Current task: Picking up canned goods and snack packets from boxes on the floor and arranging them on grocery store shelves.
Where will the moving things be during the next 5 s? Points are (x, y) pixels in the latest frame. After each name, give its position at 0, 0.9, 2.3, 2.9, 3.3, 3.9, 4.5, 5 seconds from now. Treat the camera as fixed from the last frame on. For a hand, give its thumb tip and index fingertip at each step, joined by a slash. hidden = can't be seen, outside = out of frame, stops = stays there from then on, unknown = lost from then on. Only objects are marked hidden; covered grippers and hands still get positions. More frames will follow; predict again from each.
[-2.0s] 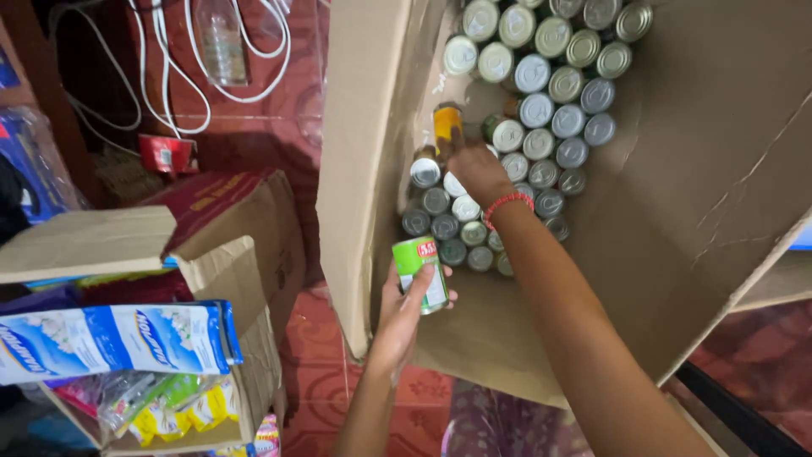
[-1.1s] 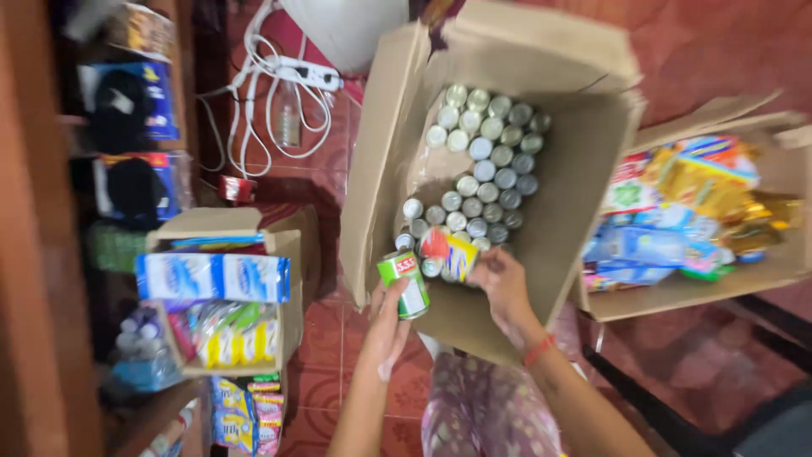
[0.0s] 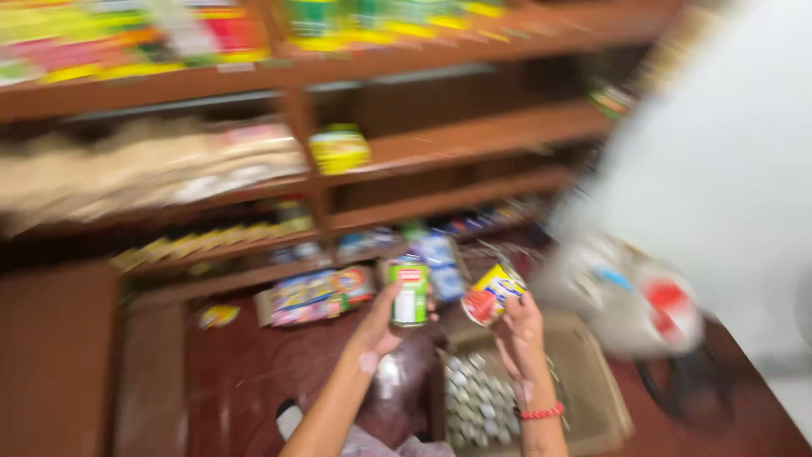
green 555 sardine can: (409, 292) outside outside outside outside outside outside hidden
yellow and red can with blue lettering: (492, 294) outside outside outside outside outside outside hidden
left hand: (398, 280)/(422, 277) outside outside outside outside outside outside (259, 271)/(272, 257)
right hand: (510, 296)/(500, 278) outside outside outside outside outside outside (294, 263)/(295, 256)

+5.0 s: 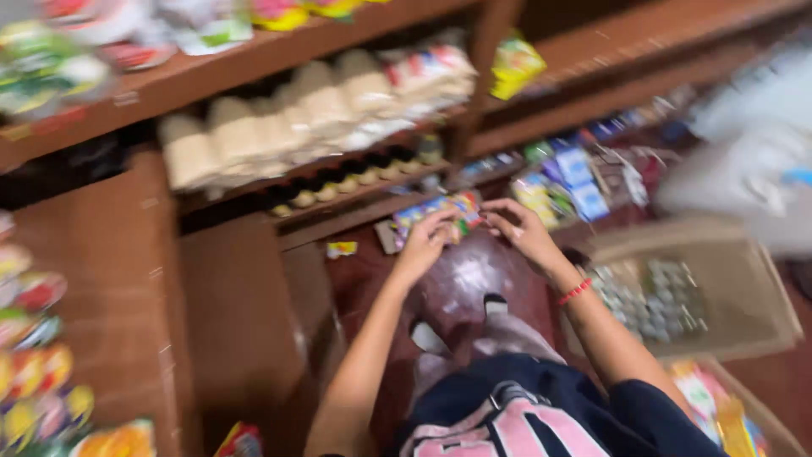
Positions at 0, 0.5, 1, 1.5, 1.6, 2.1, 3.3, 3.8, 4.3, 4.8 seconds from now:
yellow Argentina can: hidden hidden (602, 275) (602, 275) (602, 275) (617, 276) (604, 285) (676, 268) (794, 234) outside
red-orange can: hidden hidden (615, 290) (615, 290) (615, 290) (615, 290) (629, 290) (722, 291) outside outside
left hand: (448, 228)/(457, 213) (652, 264)/(659, 259) (653, 286)/(652, 287) (612, 277)/(621, 273) (615, 275)/(625, 269) (627, 279)/(640, 267) (631, 278)/(624, 285) (719, 260)/(713, 264) outside outside
right hand: (491, 219)/(483, 209) (722, 278)/(710, 269) (679, 335)/(684, 326) (614, 300)/(618, 291) (616, 288)/(618, 280) (626, 277)/(631, 275) (626, 297)/(638, 288) (744, 300)/(749, 298) outside outside

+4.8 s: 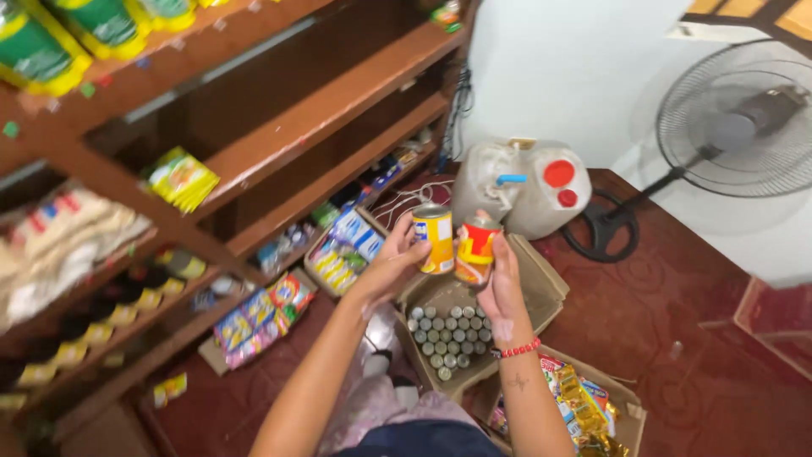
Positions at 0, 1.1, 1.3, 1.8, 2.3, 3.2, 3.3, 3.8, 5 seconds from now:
yellow Argentina can: (434, 240) outside outside outside outside outside outside outside outside
red-orange can: (476, 251) outside outside outside outside outside outside outside outside
left hand: (426, 240)/(431, 215) outside outside outside outside outside outside outside outside
right hand: (496, 237)/(475, 217) outside outside outside outside outside outside outside outside

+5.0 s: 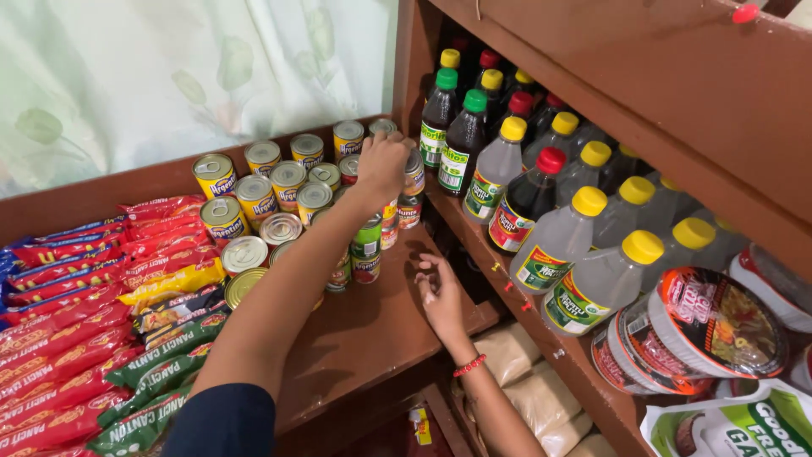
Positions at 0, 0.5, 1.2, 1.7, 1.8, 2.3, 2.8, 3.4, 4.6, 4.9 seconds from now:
left hand: (408, 185)/(412, 147) (406, 184)/(406, 162) (399, 246)/(410, 236) (343, 387)/(365, 374) outside/(370, 451) outside outside outside outside outside
right hand: (421, 281)/(422, 258) (418, 282)/(417, 260) (429, 264)/(429, 246) (406, 361)/(404, 350) (419, 442)/(418, 427) outside outside outside outside outside

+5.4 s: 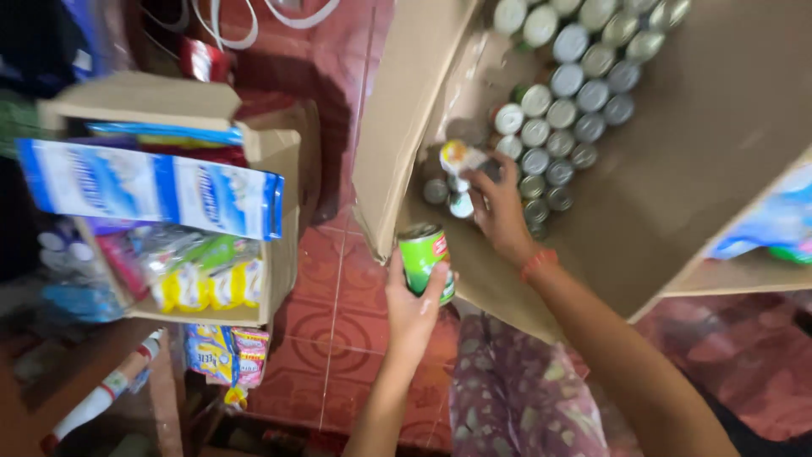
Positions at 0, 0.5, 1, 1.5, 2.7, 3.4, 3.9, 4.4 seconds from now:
green 555 sardine can: (426, 263) hidden hidden hidden outside outside outside outside
white Century tuna can: (468, 163) hidden hidden hidden outside outside outside outside
left hand: (444, 266)/(430, 249) outside unknown

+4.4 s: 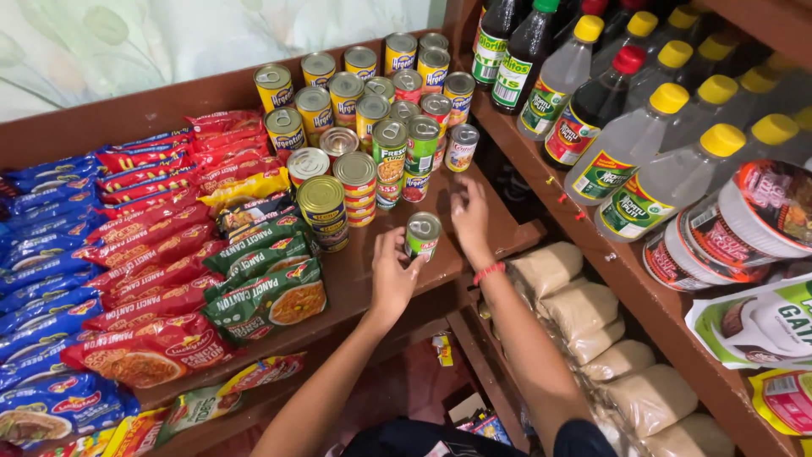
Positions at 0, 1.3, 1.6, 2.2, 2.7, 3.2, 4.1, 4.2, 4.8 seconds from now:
green 555 sardine can: (422, 237) (431, 172) stops
short gold-lidded can: (321, 201) (326, 201) (319, 192) (271, 105) (269, 104) (283, 145) (303, 155) stops
short gold-lidded can: (327, 226) (327, 226) (329, 223) (316, 208) (314, 208) (333, 145) (326, 133) stops
left hand: (425, 259)/(405, 231) (330, 226)/(312, 191) (328, 217)/(303, 186) (283, 131)/(255, 105) (280, 126)/(252, 102) (291, 168)/(262, 140) (314, 178)/(281, 144) (314, 178)/(281, 144) (316, 181)/(287, 148)
right hand: (457, 197)/(460, 178) (349, 234)/(354, 218) (326, 239)/(339, 214) (309, 235)/(325, 213) (306, 235)/(325, 220) (321, 175)/(341, 162) (322, 147)/(332, 144) (323, 145)/(333, 143) (330, 148)/(326, 140)

